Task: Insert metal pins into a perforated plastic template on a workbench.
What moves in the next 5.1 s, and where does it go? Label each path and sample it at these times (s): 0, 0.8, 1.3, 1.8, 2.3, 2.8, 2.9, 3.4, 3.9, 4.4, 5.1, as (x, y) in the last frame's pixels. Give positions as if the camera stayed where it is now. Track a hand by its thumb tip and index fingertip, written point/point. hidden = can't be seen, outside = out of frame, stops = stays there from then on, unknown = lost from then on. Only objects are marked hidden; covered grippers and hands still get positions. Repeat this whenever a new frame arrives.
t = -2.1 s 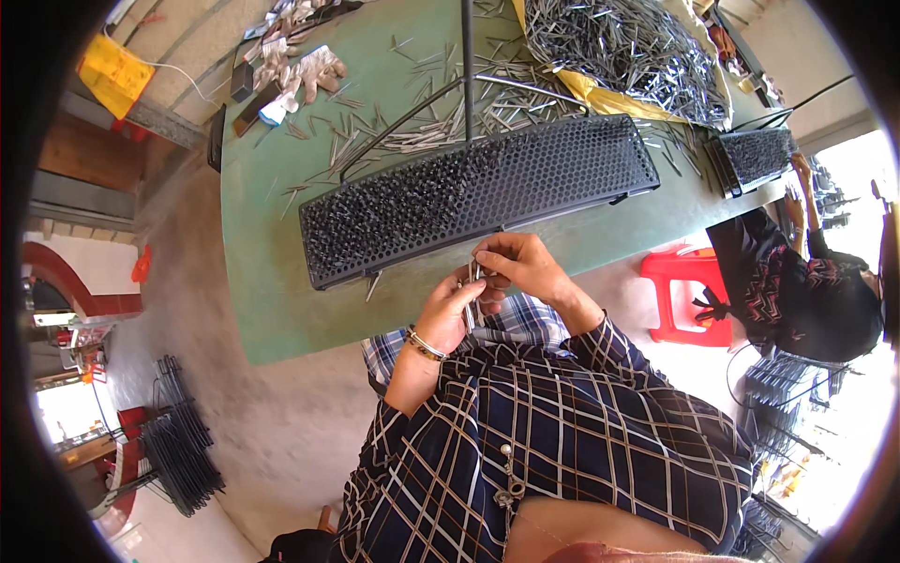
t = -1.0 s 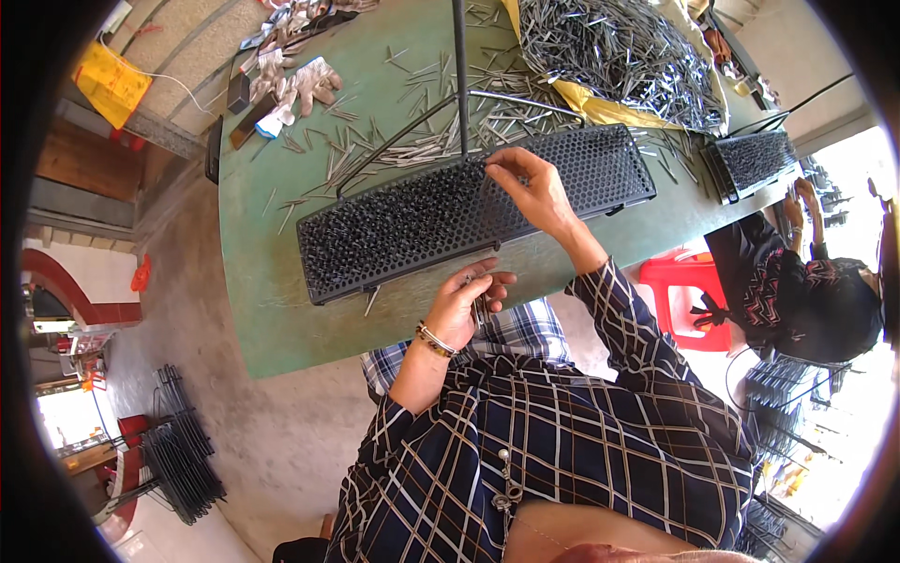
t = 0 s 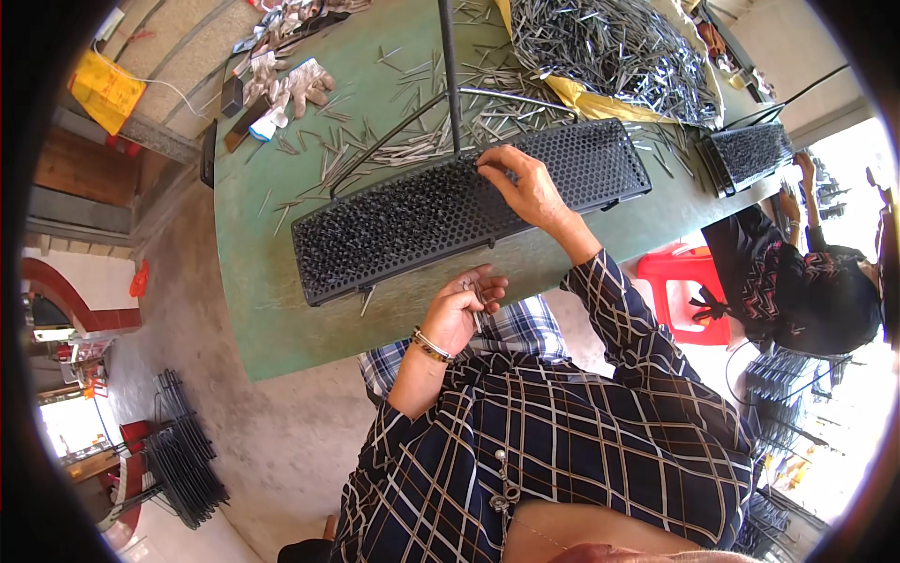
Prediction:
small bunch of metal pins: (475, 307) (476, 300) (466, 292) (474, 299) (476, 301) (465, 295) (469, 295) (473, 262) hidden hidden hidden
left hand: (477, 305)/(493, 270) (481, 302)/(490, 267) (474, 286)/(474, 252) (480, 292)/(485, 254) (477, 296)/(486, 260) (462, 287)/(473, 260) (458, 283)/(471, 259) (455, 276)/(476, 260) (466, 284)/(479, 269) stops
right hand: (487, 172)/(486, 162) (476, 182)/(474, 172) (479, 207)/(482, 197) (482, 236)/(478, 235) (476, 177)/(475, 167) (476, 206)/(472, 189) (480, 259)/(468, 241) (486, 254)/(481, 241) (487, 180)/(484, 168) (487, 179)/(482, 168) (487, 190)/(478, 178)

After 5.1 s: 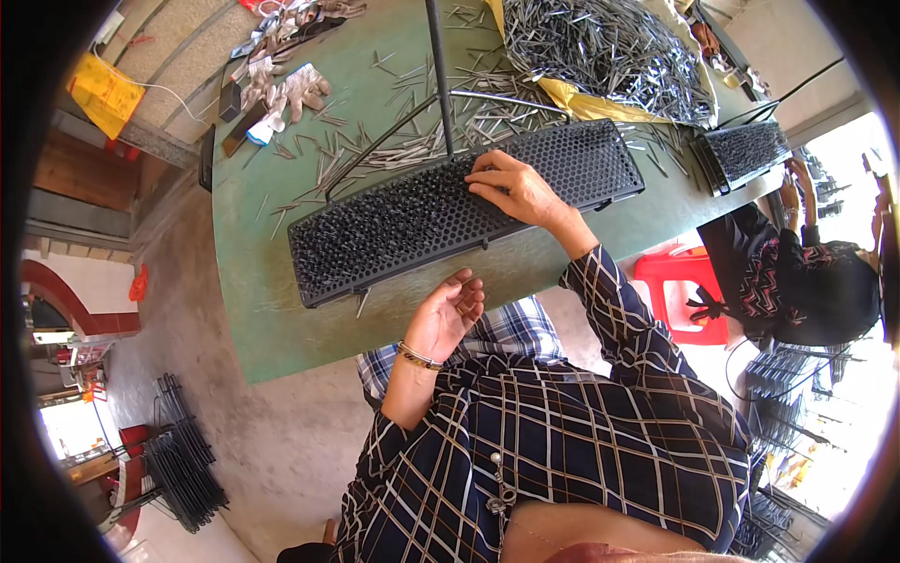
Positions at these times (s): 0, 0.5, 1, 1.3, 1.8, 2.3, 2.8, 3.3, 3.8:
black perforated template rack with handle: (461, 207) (461, 207) (464, 198) (465, 194) (471, 194) (475, 197) (446, 223) (449, 236) (449, 236)
single metal pin: (361, 304) (361, 304) (361, 304) (359, 301) (337, 302) (281, 261) hidden hidden hidden
left hand: (455, 286)/(468, 273) (322, 308)/(314, 299) (369, 296)/(352, 295) (367, 291)/(360, 293) (334, 303)/(330, 307) (283, 263)/(288, 268) (269, 275)/(274, 276) (257, 257)/(253, 250) (559, 69)/(534, 56)
right hand: (479, 192)/(471, 180) (623, 153)/(630, 147) (625, 151)/(631, 150) (625, 150)/(631, 149) (622, 155)/(625, 153) (626, 154)/(628, 156) (601, 183)/(617, 183) (621, 187)/(618, 190) (616, 190)/(617, 190)

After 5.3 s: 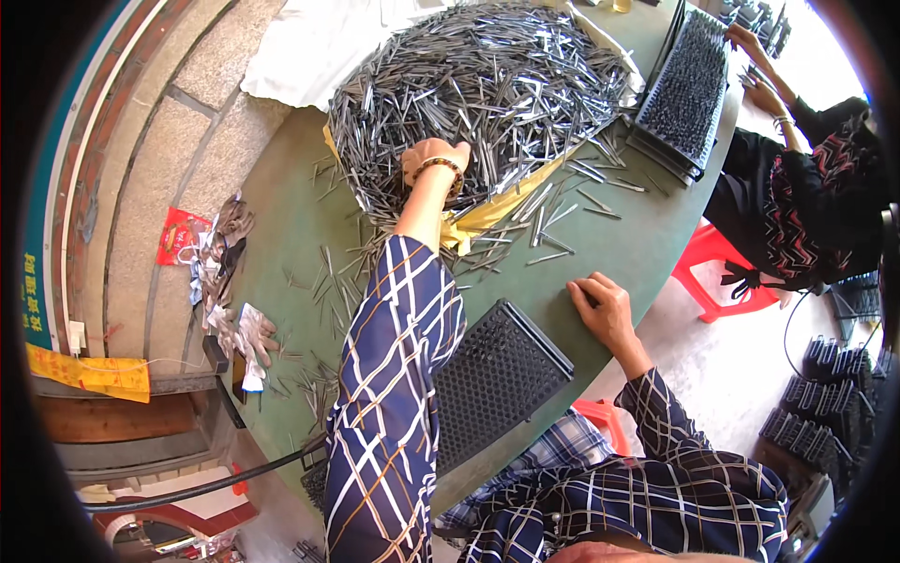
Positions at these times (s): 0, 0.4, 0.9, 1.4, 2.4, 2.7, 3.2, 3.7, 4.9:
large handful of metal pins: hidden hidden hidden (386, 117) (363, 220) (385, 265) (370, 281) (367, 280) (338, 257)
left hand: (459, 147)/(424, 156) (446, 114)/(394, 117) (428, 123)/(393, 127) (386, 134)/(374, 137) (352, 190)/(367, 182) (380, 223)/(393, 225) (392, 267)/(396, 270) (382, 260)/(386, 265) (356, 244)/(343, 243)
right hand: (574, 288)/(577, 286) (576, 289)/(580, 289) (576, 291)/(580, 290) (573, 291)/(575, 289) (498, 255)/(502, 225) (332, 210)/(352, 236) (327, 254)/(327, 251) (326, 249)/(331, 254) (360, 232)/(341, 240)

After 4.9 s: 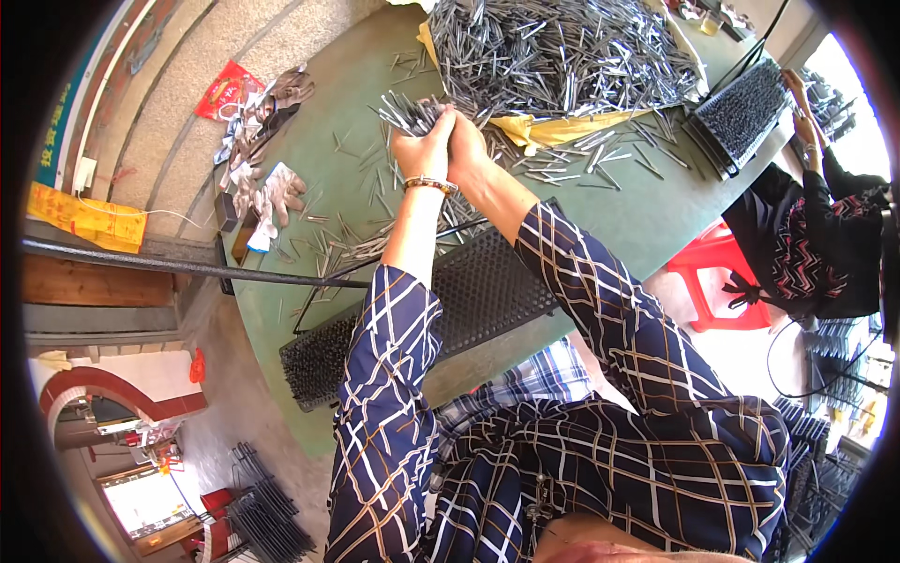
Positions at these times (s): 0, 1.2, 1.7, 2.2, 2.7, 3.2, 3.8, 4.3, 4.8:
large handful of metal pins: (415, 118) (451, 338) (457, 380) (460, 362) (459, 363) (461, 361) stops
left hand: (441, 109)/(426, 106) (479, 335)/(471, 327) (479, 391)/(486, 371) (477, 376)/(485, 350) (477, 368)/(483, 358) (479, 371)/(486, 351) stops
right hand: (441, 105)/(422, 107) (495, 300)/(464, 308) (434, 343)/(435, 342) (458, 269)/(455, 263) (448, 247)/(444, 234) (448, 263)/(446, 252) (451, 316)/(449, 313) (459, 236)/(458, 225) (454, 249)/(451, 237)

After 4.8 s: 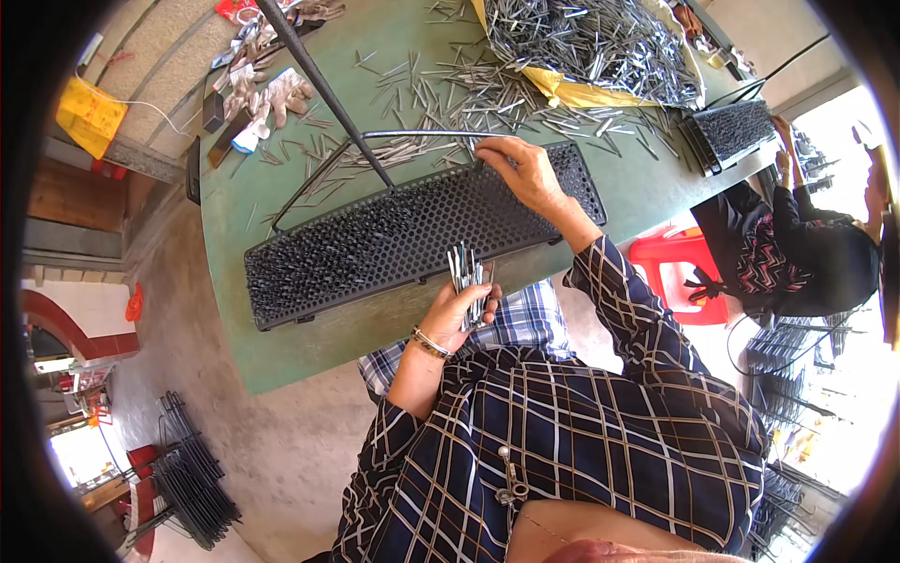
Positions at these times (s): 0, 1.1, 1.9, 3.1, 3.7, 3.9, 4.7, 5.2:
right hand: (486, 157)/(482, 146) (487, 158)/(483, 150) (482, 166)/(476, 154) (497, 304)/(484, 287) (485, 258)/(486, 243) (480, 254)/(478, 247) (479, 158)/(479, 147) (463, 223)/(462, 214)

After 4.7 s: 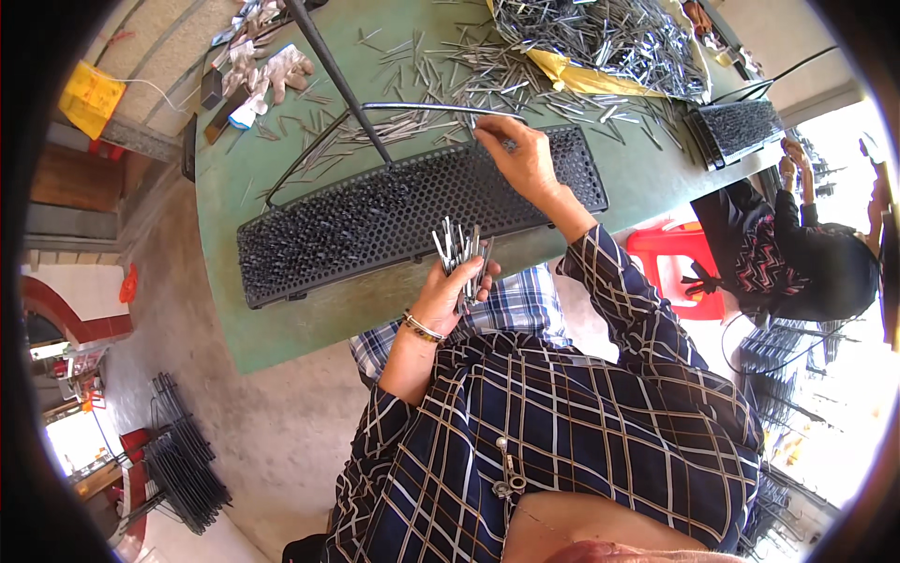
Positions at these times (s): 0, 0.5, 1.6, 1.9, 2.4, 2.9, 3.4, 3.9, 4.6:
left hand: (478, 258)/(486, 250) (484, 260)/(492, 248) (462, 248)/(474, 243) (481, 256)/(485, 246) (485, 257)/(487, 250) (488, 261)/(494, 257) stops
right hand: (482, 136)/(483, 124) (464, 200)/(462, 192) (487, 271)/(484, 244) (482, 231)/(482, 227) (507, 137)/(505, 131) (496, 132)/(495, 124) (498, 130)/(493, 123) (493, 140)/(489, 129) (489, 148)/(484, 134)

